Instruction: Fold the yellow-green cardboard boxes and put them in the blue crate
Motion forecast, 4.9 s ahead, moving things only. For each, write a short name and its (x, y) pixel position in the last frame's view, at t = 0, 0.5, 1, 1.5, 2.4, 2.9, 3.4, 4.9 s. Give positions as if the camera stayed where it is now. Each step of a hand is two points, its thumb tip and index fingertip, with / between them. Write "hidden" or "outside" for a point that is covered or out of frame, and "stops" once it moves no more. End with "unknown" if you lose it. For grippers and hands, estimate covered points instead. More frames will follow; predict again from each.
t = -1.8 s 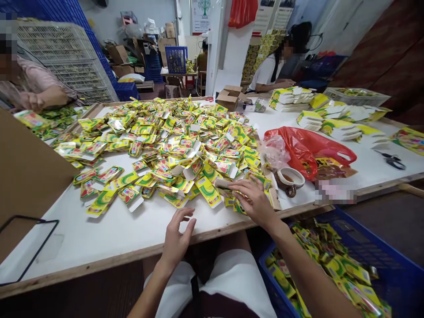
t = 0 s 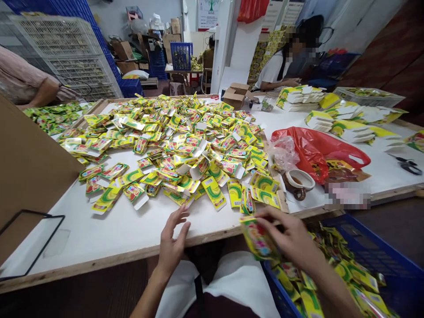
yellow-green cardboard box: (214, 192) (212, 188) (205, 203) (194, 225) (194, 225) (194, 225) hidden hidden
yellow-green cardboard box: hidden hidden hidden hidden (172, 188) (172, 188) (170, 186) (202, 224)
right hand: (254, 219)/(250, 220) (208, 198)/(212, 182) (209, 218)/(212, 203) (203, 215)/(199, 209) (196, 210)/(193, 209) (196, 215)/(192, 212) (284, 238)/(281, 237) (206, 210)/(202, 212)

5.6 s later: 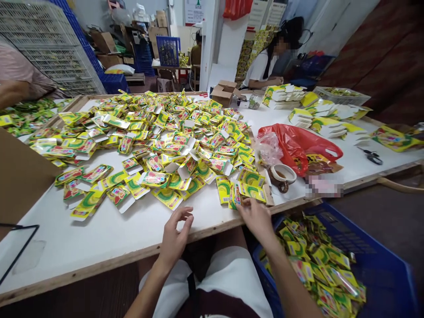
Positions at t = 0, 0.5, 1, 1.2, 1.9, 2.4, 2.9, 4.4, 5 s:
yellow-green cardboard box: (237, 196) (198, 221) (193, 224) (193, 222) (193, 227) (270, 240) hidden hidden hidden
yellow-green cardboard box: (225, 191) (225, 191) (225, 191) (225, 191) (225, 191) (225, 191) (217, 197) (195, 224) (199, 226)
left hand: (190, 218)/(191, 211) (194, 220)/(189, 203) (188, 218)/(190, 210) (187, 215)/(186, 204) (189, 217)/(192, 214) (183, 219)/(184, 214) (184, 222)/(185, 215) (192, 212)/(193, 209) (190, 219)/(194, 212)
right hand: (242, 204)/(247, 205) (206, 225)/(208, 209) (199, 209)/(199, 208) (200, 210)/(196, 203) (198, 213)/(195, 213) (258, 213)/(259, 216) (211, 204)/(216, 193) (198, 210)/(197, 210) (213, 217)/(210, 219)

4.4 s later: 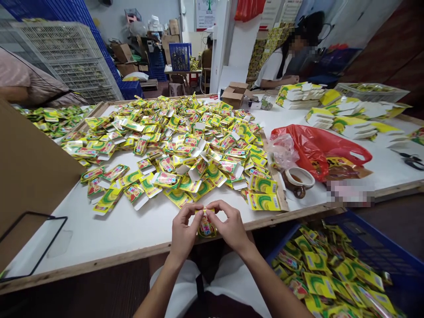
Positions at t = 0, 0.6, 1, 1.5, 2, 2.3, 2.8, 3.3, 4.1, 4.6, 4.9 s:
yellow-green cardboard box: (190, 185) (190, 185) (187, 182) (204, 219) (207, 217) (208, 220) (207, 222) hidden hidden hidden hidden
yellow-green cardboard box: (264, 202) (264, 202) (264, 202) (264, 202) (264, 202) (264, 202) (264, 202) (264, 203) (206, 219) stops
left hand: (202, 212)/(203, 209) (200, 219)/(204, 212) (187, 188)/(189, 182) (200, 217)/(202, 212) (203, 210)/(205, 204) (205, 212)/(207, 209) (204, 218)/(208, 212) (201, 218)/(202, 212) (201, 215)/(202, 208) (201, 212)/(202, 208) (201, 208)/(201, 206)
right hand: (209, 211)/(207, 211) (224, 218)/(220, 220) (268, 222)/(265, 225) (213, 214)/(210, 205) (214, 208)/(210, 203) (210, 210)/(207, 207) (210, 213)/(206, 212) (278, 211)/(272, 196) (211, 207)/(206, 208) (206, 208)/(203, 208) (207, 204)/(204, 205)

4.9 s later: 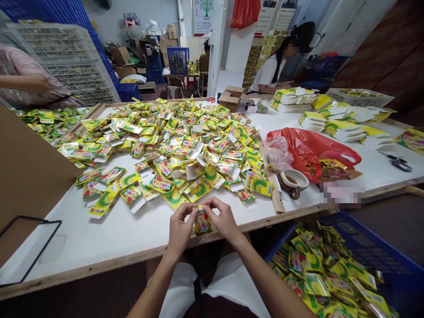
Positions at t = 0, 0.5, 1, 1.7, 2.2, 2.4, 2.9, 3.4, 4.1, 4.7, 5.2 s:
yellow-green cardboard box: (198, 189) (198, 189) (198, 189) (203, 218) (200, 221) (199, 221) (200, 222) (199, 221) (235, 222) hidden hidden
yellow-green cardboard box: hidden hidden hidden hidden (198, 201) (198, 201) (198, 201) (198, 201) (198, 201) (209, 211) (206, 217)
left hand: (198, 210)/(199, 208) (197, 212)/(200, 210) (189, 199)/(189, 189) (200, 211)/(191, 201) (197, 218)/(199, 213) (195, 216)/(195, 207) (196, 212)/(198, 210) (196, 208)/(196, 208) (192, 218)/(193, 205) (205, 214)/(206, 207) (201, 209)/(203, 201)
right hand: (204, 206)/(202, 207) (204, 208)/(202, 210) (286, 221)/(285, 222) (208, 214)/(213, 206) (207, 211)/(202, 211) (207, 209)/(203, 202) (203, 208)/(200, 210) (201, 204)/(200, 208) (239, 210)/(233, 211) (214, 208)/(217, 203) (211, 202)/(207, 198)

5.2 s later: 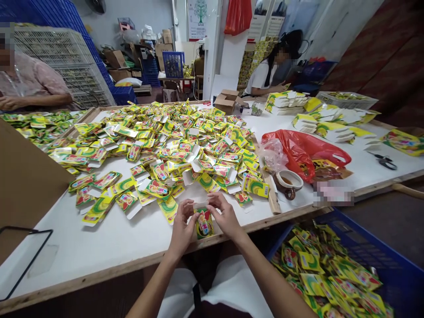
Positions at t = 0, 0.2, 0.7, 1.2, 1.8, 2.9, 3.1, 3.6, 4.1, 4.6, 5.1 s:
yellow-green cardboard box: (208, 183) (208, 183) (208, 183) (208, 183) (197, 214) (200, 223) (199, 224) (200, 224) (200, 224) (293, 253) hidden
yellow-green cardboard box: hidden hidden hidden hidden (203, 185) (203, 185) (203, 185) (203, 185) (203, 185) (203, 185) (199, 213)
left hand: (198, 212)/(200, 205) (201, 214)/(203, 211) (200, 214)/(203, 211) (196, 218)/(199, 215) (200, 218)/(198, 208) (195, 218)/(201, 212) (195, 217)/(194, 207) (197, 212)/(197, 211) (196, 214)/(197, 213) (199, 207)/(199, 200) (204, 210)/(208, 204)
right hand: (209, 205)/(205, 202) (204, 212)/(201, 211) (203, 210)/(200, 210) (235, 202)/(229, 198) (209, 210)/(205, 203) (203, 212)/(200, 217) (204, 211)/(200, 206) (201, 209)/(198, 211) (202, 211)/(199, 212) (275, 227)/(274, 227) (214, 218)/(214, 203)

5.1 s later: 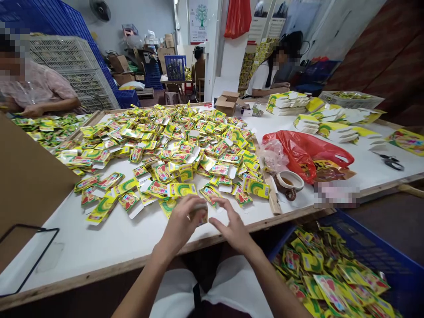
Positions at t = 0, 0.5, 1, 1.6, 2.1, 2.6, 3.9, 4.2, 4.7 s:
yellow-green cardboard box: (199, 213) (201, 224) (201, 226) (201, 226) hidden hidden hidden hidden hidden
yellow-green cardboard box: (182, 189) (182, 189) (182, 189) (182, 189) (186, 186) (178, 186) (200, 224) (200, 225) hidden
left hand: (203, 210)/(207, 204) (198, 216)/(202, 213) (199, 215)/(200, 212) (198, 220)/(201, 215) (189, 197)/(186, 190) (187, 202)/(184, 196) (198, 214)/(200, 211) (197, 213)/(199, 211) (202, 208)/(217, 200)
right hand: (214, 217)/(213, 204) (206, 212)/(201, 213) (204, 212)/(201, 211) (206, 215)/(203, 215) (238, 225)/(232, 221) (187, 198)/(185, 185) (202, 210)/(199, 210) (203, 211)/(200, 211) (284, 220)/(284, 221)

